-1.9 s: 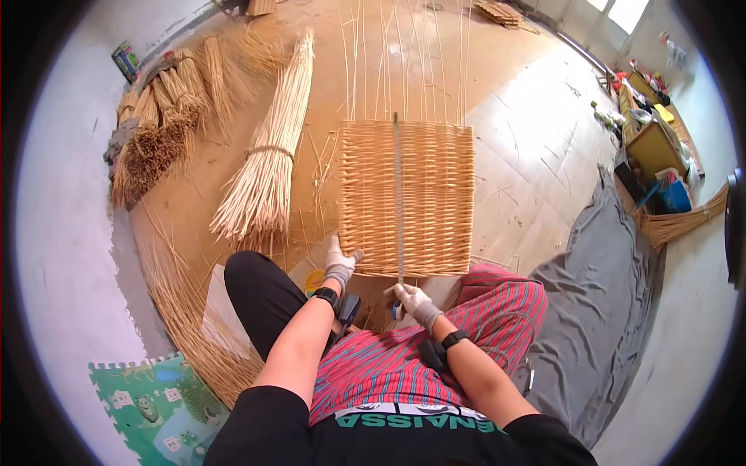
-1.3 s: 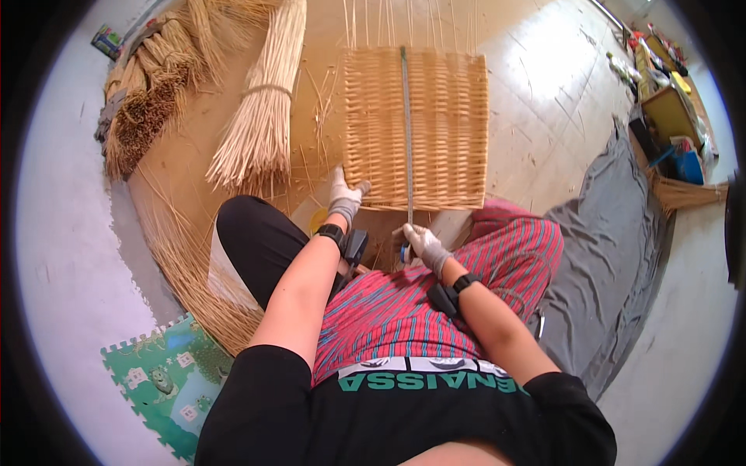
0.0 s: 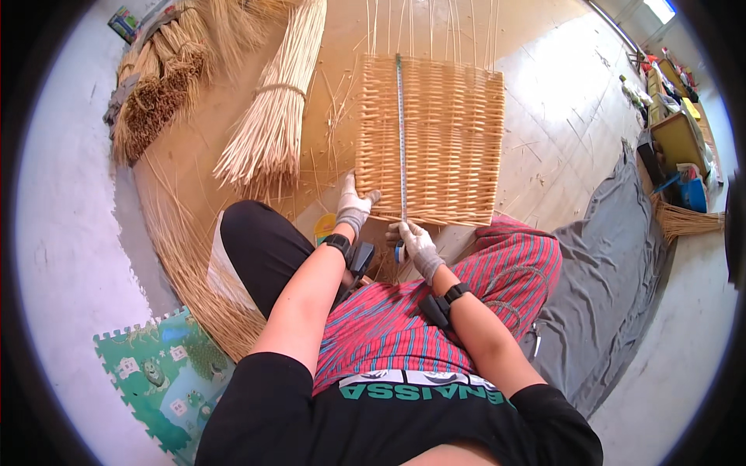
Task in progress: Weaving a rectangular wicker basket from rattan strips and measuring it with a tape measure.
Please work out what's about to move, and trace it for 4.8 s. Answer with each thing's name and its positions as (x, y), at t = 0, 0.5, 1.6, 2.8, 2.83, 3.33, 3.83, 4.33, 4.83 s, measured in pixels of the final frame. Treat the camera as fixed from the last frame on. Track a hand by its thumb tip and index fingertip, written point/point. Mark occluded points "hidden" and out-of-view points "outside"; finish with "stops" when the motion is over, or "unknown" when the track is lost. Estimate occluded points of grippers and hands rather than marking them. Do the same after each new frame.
rectangular wicker basket: (429, 141) (428, 141) (466, 189) (483, 204) stops
blue and white tape measure: (399, 252) (393, 249) (490, 227) hidden hidden hidden hidden hidden hidden
thin rattan strip: hidden hidden hidden hidden hidden hidden hidden (220, 262) (199, 248)
left hand: (379, 192)/(361, 171) (378, 192)/(358, 171) (437, 159)/(427, 127) (418, 240)/(415, 216) (396, 237)/(393, 217) (300, 317)/(298, 319) (255, 300)/(259, 302) (255, 301)/(249, 300) (287, 295)/(288, 287)
right hand: (401, 221)/(390, 226) (393, 226)/(385, 231) (512, 212)/(497, 209) (477, 356)/(478, 344) (481, 354)/(479, 341) (408, 322)/(404, 317) (402, 317)/(405, 316) (404, 315)/(407, 310) (389, 318)/(389, 313)

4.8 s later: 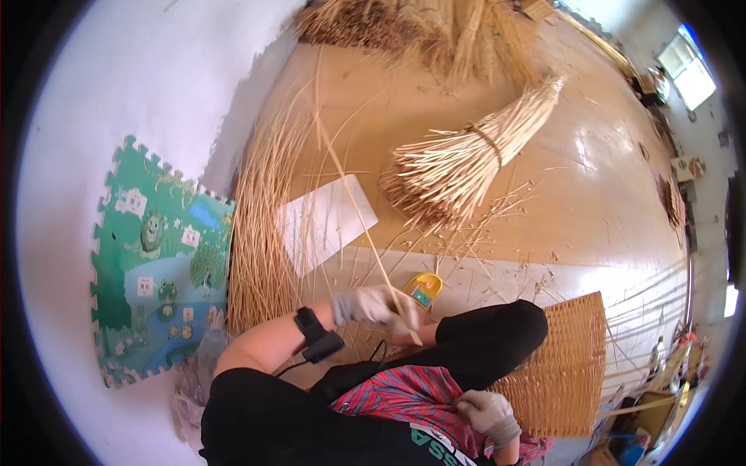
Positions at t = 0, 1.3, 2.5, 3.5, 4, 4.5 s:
rectangular wicker basket: (557, 370) (566, 364) (565, 367) (547, 394) (572, 382) (564, 375)
thin rattan strip: (356, 210) outside (589, 387) (629, 402) (596, 380) (601, 335)
left hand: (406, 332)/(414, 327) outside (596, 404)/(593, 406) (639, 388)/(657, 387) (617, 366)/(626, 358) (605, 342)/(612, 329)
right hand: (463, 404)/(460, 399) (582, 415)/(589, 410) (577, 420)/(580, 412) (582, 411)/(578, 413) (583, 408)/(580, 414) (563, 401)/(601, 381)

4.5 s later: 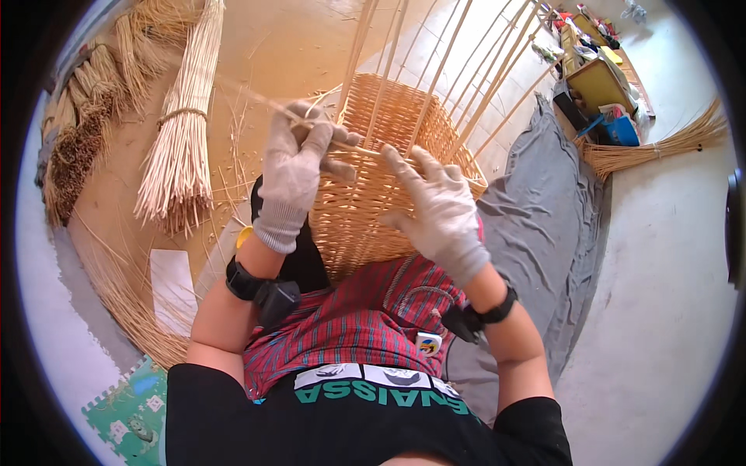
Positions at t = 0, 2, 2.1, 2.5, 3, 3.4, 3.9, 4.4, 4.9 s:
rectangular wicker basket: (379, 181) (379, 165) (373, 163) (336, 148) (361, 139) (341, 133) (351, 152) (346, 150) (358, 155)
thin rattan strip: (315, 122) (305, 124) (281, 115) (278, 141) (300, 130) (526, 85) (346, 97) hidden hidden
left hand: (327, 120)/(320, 101) (313, 124)/(315, 117) (288, 200)/(292, 185) (332, 198)/(330, 163) (372, 206)/(396, 183) (469, 90)/(491, 70) (365, 111)/(366, 105) (376, 107)/(379, 99) (395, 117)/(396, 108)
right hand: (400, 208)/(408, 144) (336, 140)/(355, 148) (332, 152)/(351, 157) (407, 184)/(406, 177) (431, 174)/(430, 173) (427, 167)/(427, 173) (425, 163)/(434, 164) (383, 126)/(394, 120) (375, 123)/(410, 112)

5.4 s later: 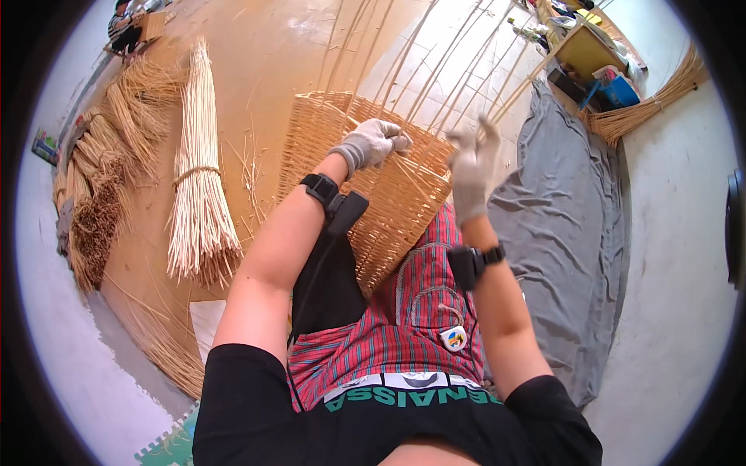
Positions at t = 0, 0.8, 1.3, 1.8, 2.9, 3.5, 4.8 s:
rectangular wicker basket: (371, 186) (373, 164) (366, 181) (352, 201) (378, 216) (387, 215) (385, 195)
left hand: (408, 139)/(407, 144) (448, 189)/(451, 163) (429, 210)/(435, 189) (361, 224)/(371, 208) (317, 201)/(359, 159) (324, 203)/(364, 178) (415, 196)/(439, 177)
right hand: (463, 135)/(475, 119) (467, 190)/(464, 190) (455, 166)/(463, 167) (446, 169)/(433, 168) (401, 64)/(401, 19) (497, 161)/(486, 137) (540, 163)/(502, 138)

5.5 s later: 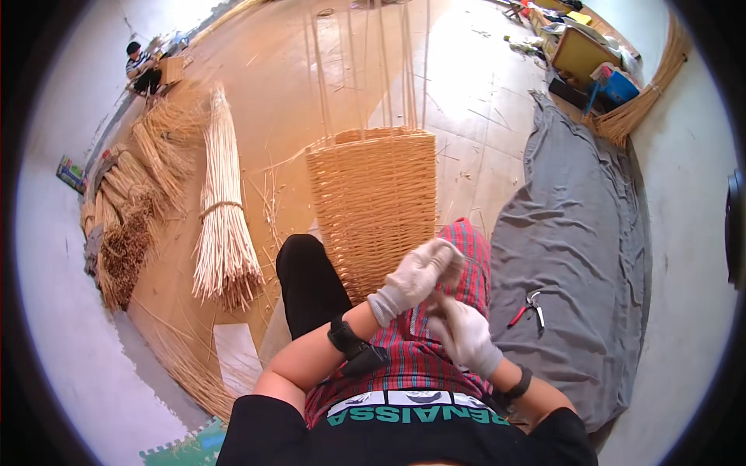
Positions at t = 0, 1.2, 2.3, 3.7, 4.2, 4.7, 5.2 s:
rectangular wicker basket: (373, 210) (385, 215) (377, 178) (408, 194) stops
blue and white tape measure: hidden (430, 247) (423, 302) (412, 329) (374, 349) (376, 350) (426, 356)
left hand: (450, 251)/(459, 254) (355, 236)/(341, 222) (340, 181)/(330, 175) (234, 270)/(238, 259) (289, 410)/(285, 413) (273, 420)/(273, 425) (212, 361)/(216, 361)
right hand: (429, 324)/(433, 300) (424, 214)/(418, 232) (422, 284)/(417, 294) (388, 302)/(390, 303) (344, 332)/(366, 340) (346, 334)/(365, 342) (450, 340)/(449, 338)

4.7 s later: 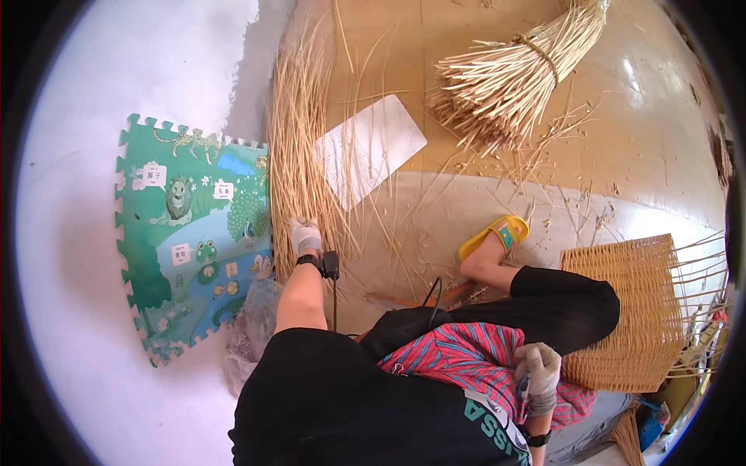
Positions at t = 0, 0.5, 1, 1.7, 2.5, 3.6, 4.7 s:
rectangular wicker basket: (627, 315) (627, 315) (627, 315) (608, 326) (599, 313) (606, 340) (601, 295)
blue and white tape measure: (525, 382) (513, 406) (504, 423) stops
thin rattan strip: hidden (370, 131) (698, 284) (702, 335) (681, 351) (697, 324) (629, 349)
left hand: (313, 218)/(305, 219) (379, 142)/(380, 145) (651, 402)/(660, 396) (690, 352)/(692, 348) (697, 357)/(706, 353) (682, 360)/(684, 354) (632, 368)/(632, 361)
right hand: (532, 348)/(519, 357) (520, 407)/(520, 403) (582, 399)/(587, 392) (620, 410)/(622, 405) (667, 362)/(658, 351) (675, 372)/(682, 365) (616, 383)/(623, 380)

